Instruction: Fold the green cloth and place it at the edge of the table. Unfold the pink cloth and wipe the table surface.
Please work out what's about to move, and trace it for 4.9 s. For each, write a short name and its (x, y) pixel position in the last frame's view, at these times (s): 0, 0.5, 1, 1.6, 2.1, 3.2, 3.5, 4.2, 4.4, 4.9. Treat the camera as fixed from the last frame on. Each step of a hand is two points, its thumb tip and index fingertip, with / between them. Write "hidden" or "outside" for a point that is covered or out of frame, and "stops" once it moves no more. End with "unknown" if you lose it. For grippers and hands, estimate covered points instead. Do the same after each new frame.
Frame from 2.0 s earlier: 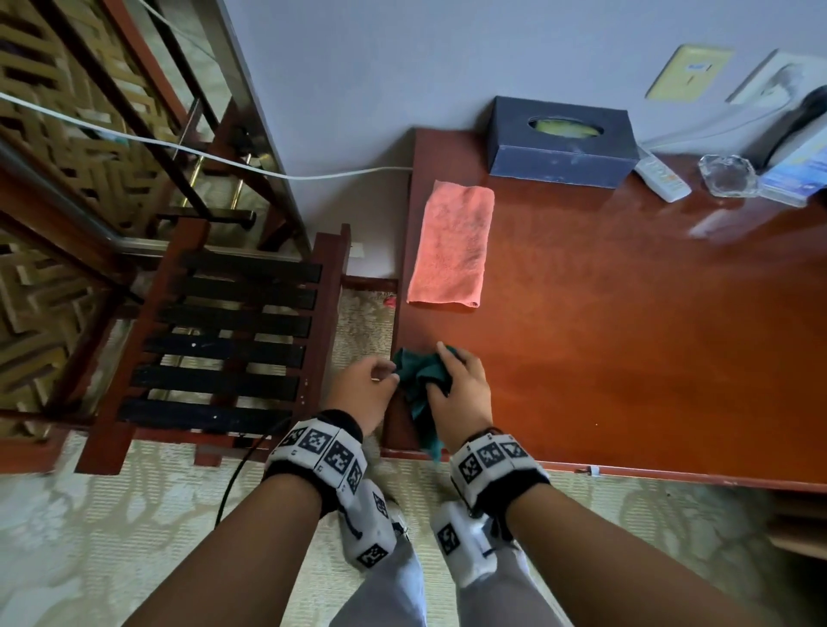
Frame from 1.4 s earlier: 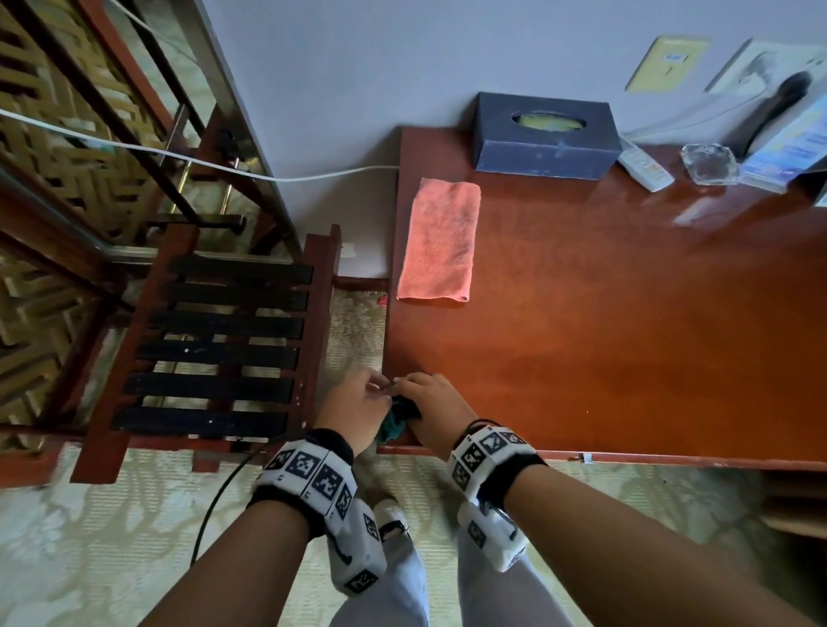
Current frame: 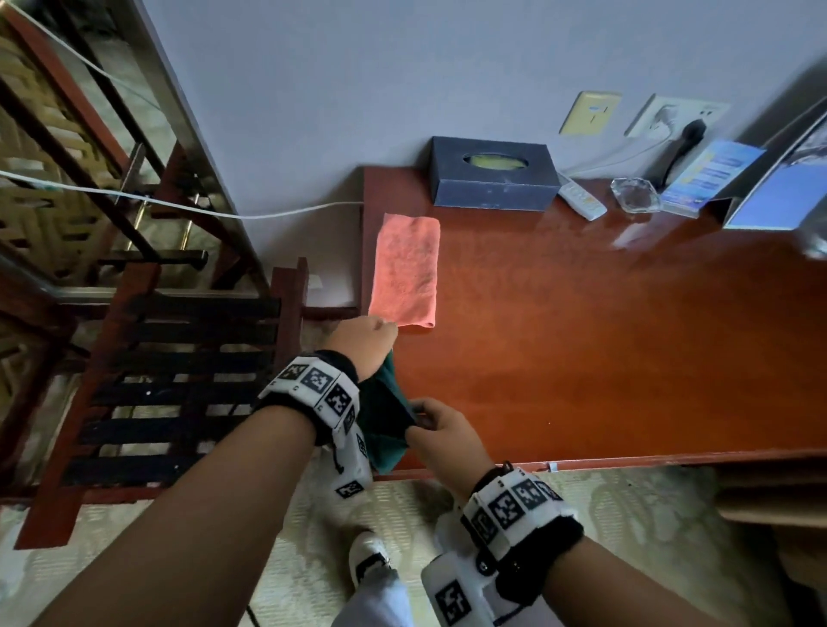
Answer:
dark green cloth: (384, 414) (450, 402) (417, 403) (363, 381) (410, 429) (393, 407) stops
pink cloth: (406, 270) (406, 270) (406, 270) (406, 270) (406, 270) (406, 270) (406, 270) (413, 271) (419, 260) (479, 234)
left hand: (390, 328)/(387, 350) (449, 330)/(464, 321) (404, 349)/(439, 348) (369, 286)/(403, 303) (452, 305)/(461, 307) (393, 394)/(407, 358) (415, 376)/(417, 358) (381, 289)/(380, 291) (407, 240)/(415, 237) (457, 153)/(471, 160)
right hand: (404, 436)/(387, 418) (514, 413)/(503, 404) (467, 448)/(468, 422) (362, 441)/(360, 420) (456, 429)/(451, 410) (422, 428)/(404, 393) (427, 367)/(423, 348) (434, 286)/(423, 267) (452, 258)/(431, 211) (496, 210)/(519, 197)

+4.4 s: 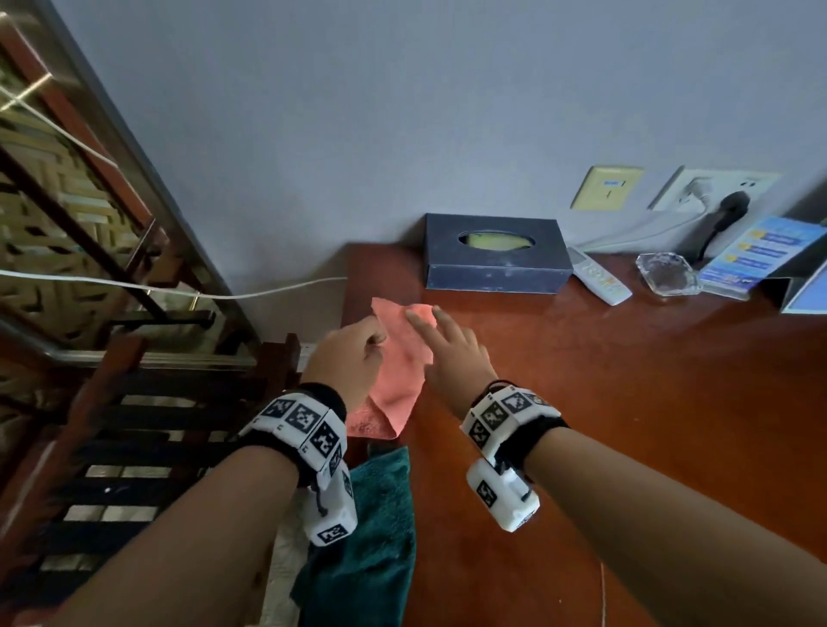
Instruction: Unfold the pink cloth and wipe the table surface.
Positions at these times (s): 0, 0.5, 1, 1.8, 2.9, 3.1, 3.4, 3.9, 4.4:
pink cloth: (394, 367) (449, 375) (545, 397) (511, 357) (513, 413) (510, 398) (508, 392) (507, 369) (501, 348)
left hand: (375, 350)/(383, 348) (409, 277)/(428, 283) (524, 331)/(501, 336) (458, 293)/(445, 290) (443, 364)/(439, 358) (437, 343)/(433, 327) (470, 398)/(469, 359) (437, 374)/(426, 332) (421, 414)/(412, 360)
right hand: (433, 366)/(408, 311) (468, 341)/(495, 331) (546, 354)/(550, 374) (550, 331)/(558, 341) (560, 362)/(562, 369) (554, 339)/(550, 342) (505, 385)/(493, 350) (464, 392)/(470, 351) (458, 358)/(462, 313)

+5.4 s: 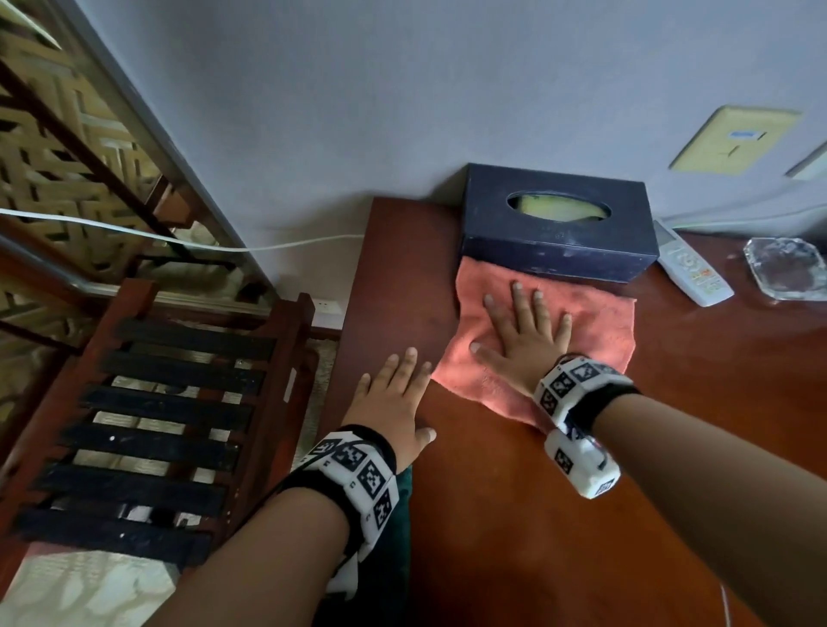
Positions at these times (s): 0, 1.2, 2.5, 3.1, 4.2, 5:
pink cloth: (535, 340) (525, 396) (521, 371) (524, 466) (521, 521) outside
left hand: (434, 424)/(429, 356) (429, 421)/(429, 354) (435, 425)/(428, 356) (431, 424)/(429, 356) (435, 426)/(429, 355) (474, 492)/(486, 424)
right hand: (471, 346)/(485, 295) (462, 404)/(466, 354) (457, 370)/(469, 319) (448, 471)/(463, 405) (444, 511)/(466, 446) outside

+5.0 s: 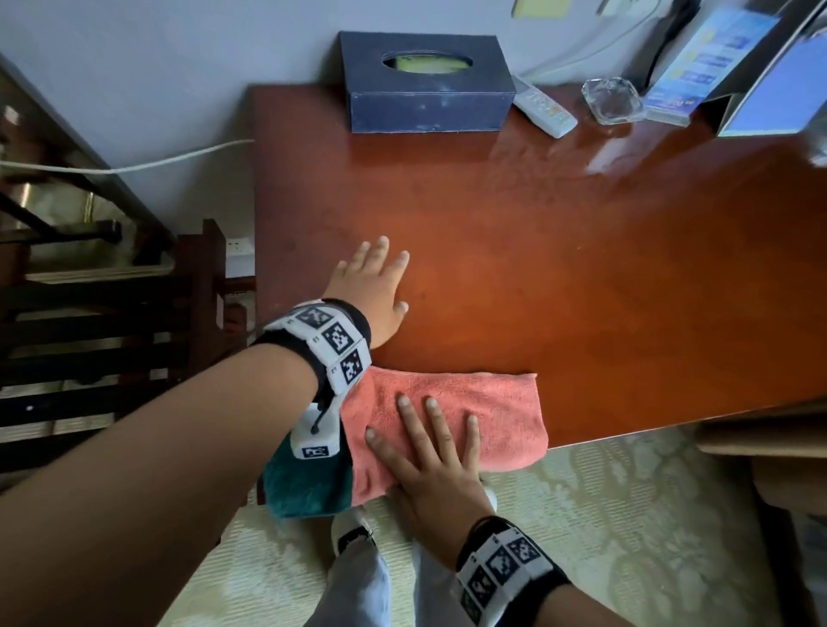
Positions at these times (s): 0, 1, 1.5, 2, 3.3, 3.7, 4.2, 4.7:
pink cloth: (442, 427) (491, 403) (545, 381) (529, 355) (500, 227) (496, 235) (502, 214) (479, 245)
left hand: (405, 299)/(404, 246) (419, 336)/(419, 279) (446, 303)/(449, 268) (494, 308)/(497, 270) (443, 233)/(420, 194) (444, 247)/(419, 195) (447, 247)/(421, 194) (437, 235)/(432, 198)
right hand: (382, 484)/(373, 424) (440, 420)/(454, 369) (493, 385)/(509, 338) (488, 369)/(507, 311) (448, 218)/(454, 170) (442, 237)/(434, 196) (446, 225)/(456, 175) (417, 282)/(411, 230)

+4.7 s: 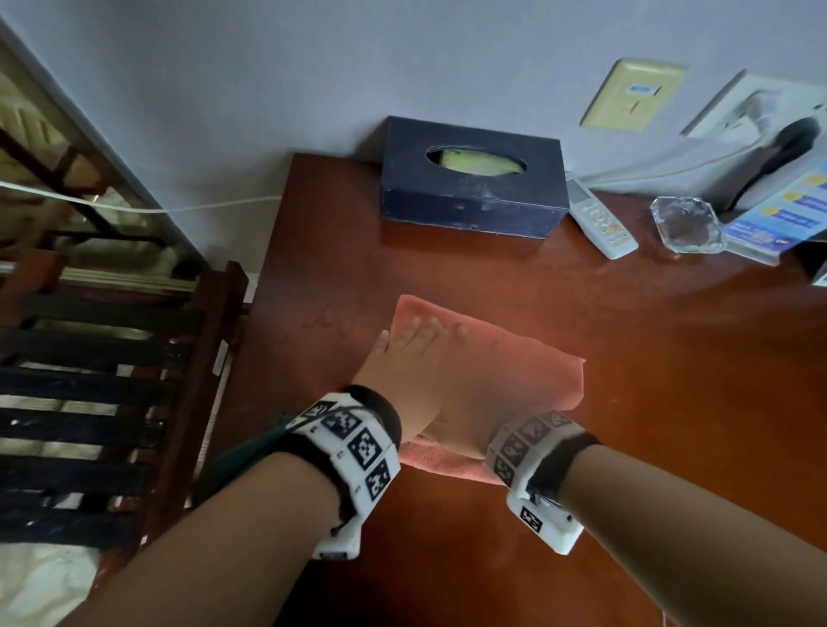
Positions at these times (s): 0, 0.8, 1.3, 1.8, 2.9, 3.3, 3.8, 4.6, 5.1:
pink cloth: (488, 385) (514, 341) (468, 427) (526, 327) (524, 607) (562, 521) (514, 583) (630, 612) (554, 475)
left hand: (441, 365)/(447, 317) (428, 377)/(421, 309) (406, 375)/(422, 310) (416, 394)/(421, 313) (458, 462)/(456, 385) (463, 457)/(449, 384) (463, 455)/(449, 387) (468, 454)/(448, 388) (471, 449)/(447, 389)
right hand: (406, 418)/(417, 344) (450, 340)/(475, 281) (396, 439)/(417, 373) (481, 295)/(497, 252) (446, 618)/(468, 531) (497, 482)/(528, 415) (414, 582)/(462, 494) (569, 606)/(594, 532) (488, 436)/(494, 378)

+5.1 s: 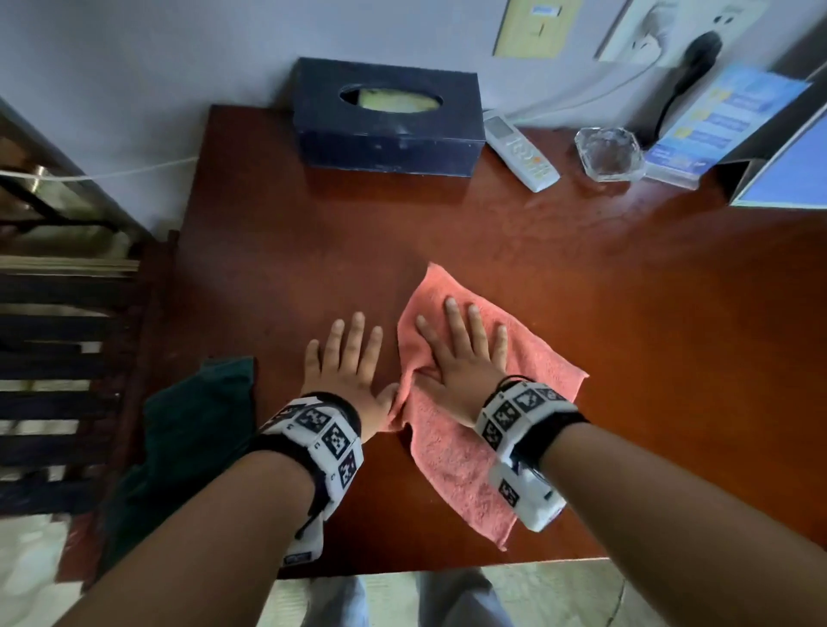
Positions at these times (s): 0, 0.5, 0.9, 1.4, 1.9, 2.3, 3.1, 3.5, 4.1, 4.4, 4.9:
pink cloth: (478, 394) (490, 361) (481, 319) (496, 288) (518, 276) (482, 274) (553, 283) (518, 278) (519, 378) (533, 318) (529, 296)
left hand: (398, 378)/(375, 325) (388, 331)/(385, 299) (399, 292)/(386, 249) (407, 297)/(384, 254) (406, 297)/(385, 253) (405, 296)/(384, 252) stops
right hand: (415, 366)/(420, 312) (430, 333)/(461, 283) (426, 289)/(430, 240) (450, 283)/(465, 236) (476, 266)/(494, 221) (448, 249)/(459, 203) (500, 268)/(526, 224) (473, 257)/(484, 206) (469, 408)/(458, 342) (486, 291)/(482, 246) (476, 286)/(485, 234)

